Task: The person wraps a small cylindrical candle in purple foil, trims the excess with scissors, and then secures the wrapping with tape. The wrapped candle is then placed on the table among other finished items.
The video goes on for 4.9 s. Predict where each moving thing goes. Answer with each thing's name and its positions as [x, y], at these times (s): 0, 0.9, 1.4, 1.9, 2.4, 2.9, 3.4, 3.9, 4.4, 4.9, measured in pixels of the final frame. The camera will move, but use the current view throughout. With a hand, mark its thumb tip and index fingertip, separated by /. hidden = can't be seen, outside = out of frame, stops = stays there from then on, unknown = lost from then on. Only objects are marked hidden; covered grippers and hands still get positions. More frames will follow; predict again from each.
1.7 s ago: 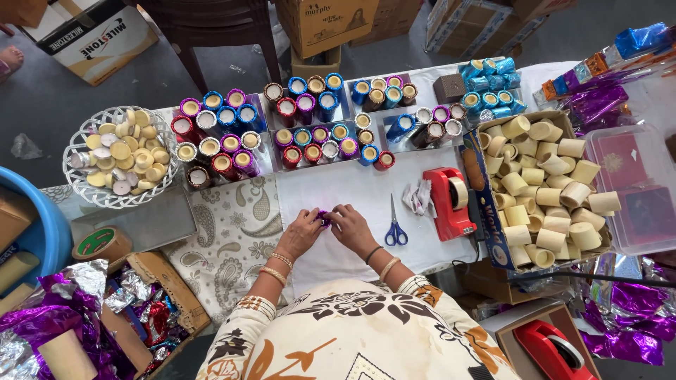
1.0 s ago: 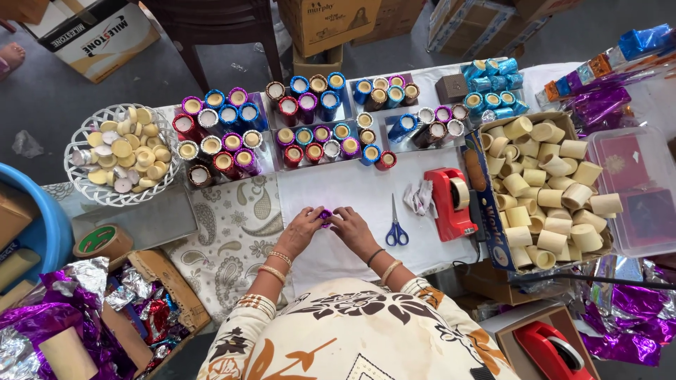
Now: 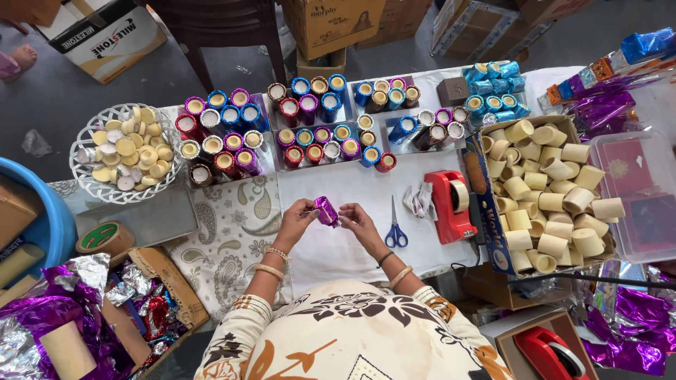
left hand: [319, 212]/[316, 208] [321, 216]/[317, 217] [333, 232]/[335, 221] [321, 234]/[319, 224] [338, 222]/[337, 203] [330, 219]/[330, 208] [331, 219]/[331, 211] [329, 219]/[331, 211] [330, 218]/[331, 210] [332, 219]/[340, 205]
right hand: [343, 218]/[341, 209] [343, 217]/[345, 205] [339, 216]/[343, 199] [342, 220]/[340, 210] [345, 216]/[346, 202] [345, 219]/[344, 210] [336, 230]/[340, 217] [340, 231]/[346, 226] [338, 228]/[344, 229] [343, 226]/[347, 223]

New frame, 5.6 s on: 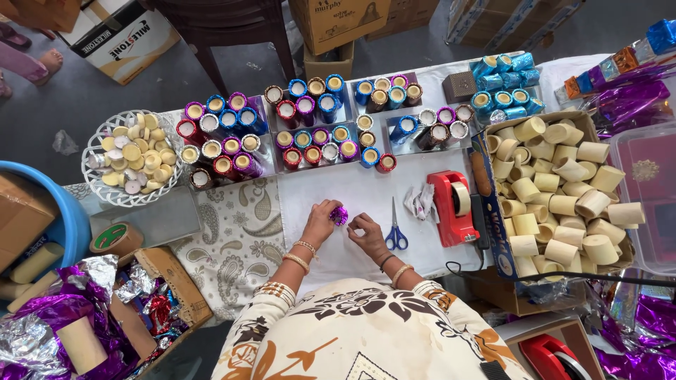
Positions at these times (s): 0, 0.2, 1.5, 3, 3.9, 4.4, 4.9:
left hand: [331, 218]/[341, 206] [333, 218]/[345, 205] [342, 225]/[342, 207] [347, 209]/[342, 200] [347, 207]/[342, 199] [339, 212]/[339, 200] [334, 211]/[336, 207]
right hand: [348, 230]/[351, 226] [344, 232]/[346, 228] [343, 231]/[345, 227] [349, 220]/[357, 213] [352, 225]/[355, 212] [354, 204]/[351, 198] [341, 212]/[343, 205]

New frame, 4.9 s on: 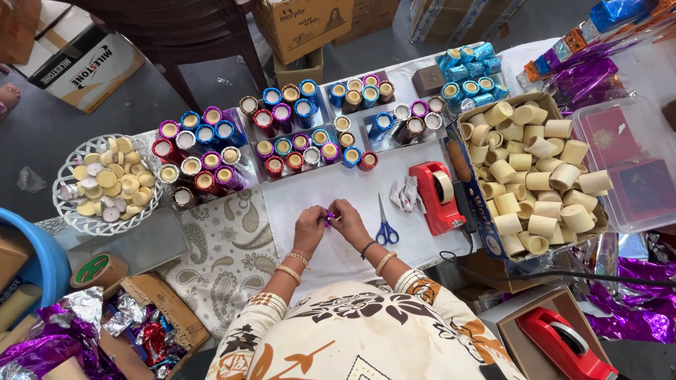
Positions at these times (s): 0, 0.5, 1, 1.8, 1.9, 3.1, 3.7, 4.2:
left hand: [322, 218]/[323, 214] [320, 226]/[318, 213] [320, 224]/[319, 220] [319, 237]/[323, 221] [319, 237]/[324, 220] [327, 224]/[333, 217] stops
right hand: [328, 219]/[330, 211] [326, 220]/[324, 213] [325, 224]/[325, 218] [327, 221]/[326, 216] [329, 220]/[328, 215] [469, 223]/[471, 218] [465, 217]/[469, 217] [469, 221]/[474, 220]

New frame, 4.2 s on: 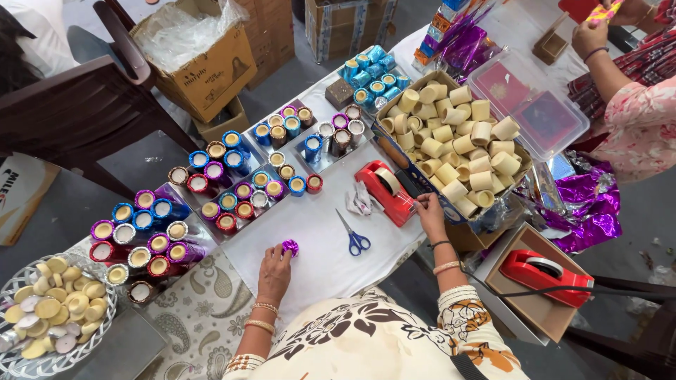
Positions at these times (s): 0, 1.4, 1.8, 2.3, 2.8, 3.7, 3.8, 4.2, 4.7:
left hand: [286, 261]/[288, 252] [281, 269]/[288, 250] [279, 268]/[286, 249] [278, 269]/[285, 250] [279, 269]/[286, 250] [282, 268]/[284, 249] [283, 269]/[285, 249] [283, 274]/[284, 248] [287, 242]/[275, 230]
right hand: [414, 201]/[418, 198] [400, 231]/[401, 226] [295, 245]/[296, 243] [287, 244]/[288, 242] [286, 243]/[288, 240] [287, 246]/[294, 233] [288, 245]/[294, 235] [289, 244]/[292, 234] [297, 237]/[296, 230]

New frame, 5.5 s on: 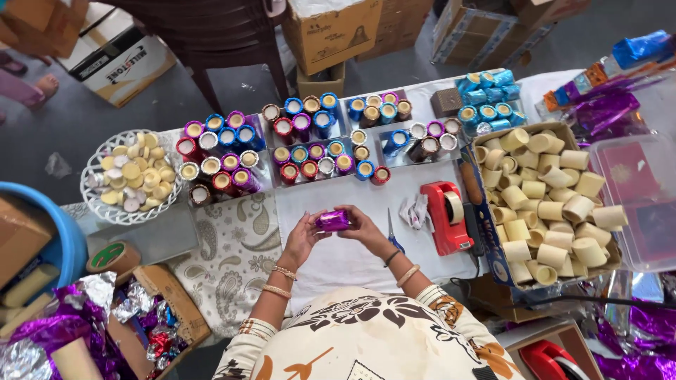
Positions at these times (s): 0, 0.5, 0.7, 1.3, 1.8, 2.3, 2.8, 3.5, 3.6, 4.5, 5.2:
purple foil-wrapped cylindrical candle: [334, 221] [334, 226] [336, 228] [325, 232] stops
left hand: [306, 212]/[327, 213] [322, 234]/[320, 219] [327, 238]/[326, 221] [324, 232]/[323, 222] [325, 229]/[325, 219] [319, 238]/[318, 228] stops
right hand: [339, 234]/[336, 207] [343, 234]/[329, 213] [347, 235]/[327, 214] [334, 240]/[331, 229] [329, 229]/[331, 224] [332, 229]/[333, 224] [326, 240]/[326, 233] [329, 233]/[322, 227] [330, 233]/[320, 227] [329, 231]/[320, 227] [334, 231]/[334, 227]

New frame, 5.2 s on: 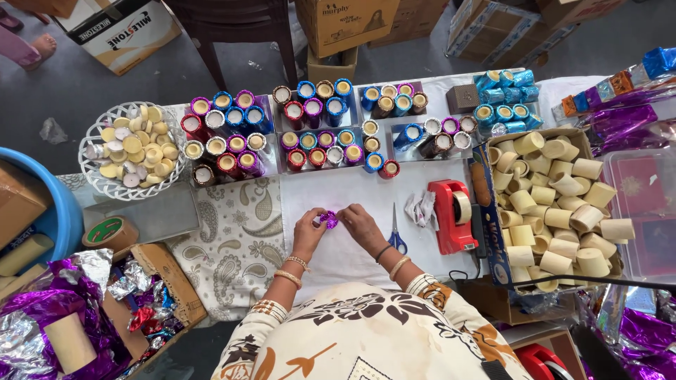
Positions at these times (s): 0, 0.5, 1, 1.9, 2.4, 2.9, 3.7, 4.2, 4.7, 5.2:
right hand: [339, 220]/[339, 216] [335, 227]/[336, 224] [334, 227]/[335, 222] [330, 221]/[333, 218] [333, 220]/[331, 214] [336, 220]/[322, 212] [337, 222]/[322, 211] [337, 222]/[325, 213] stops

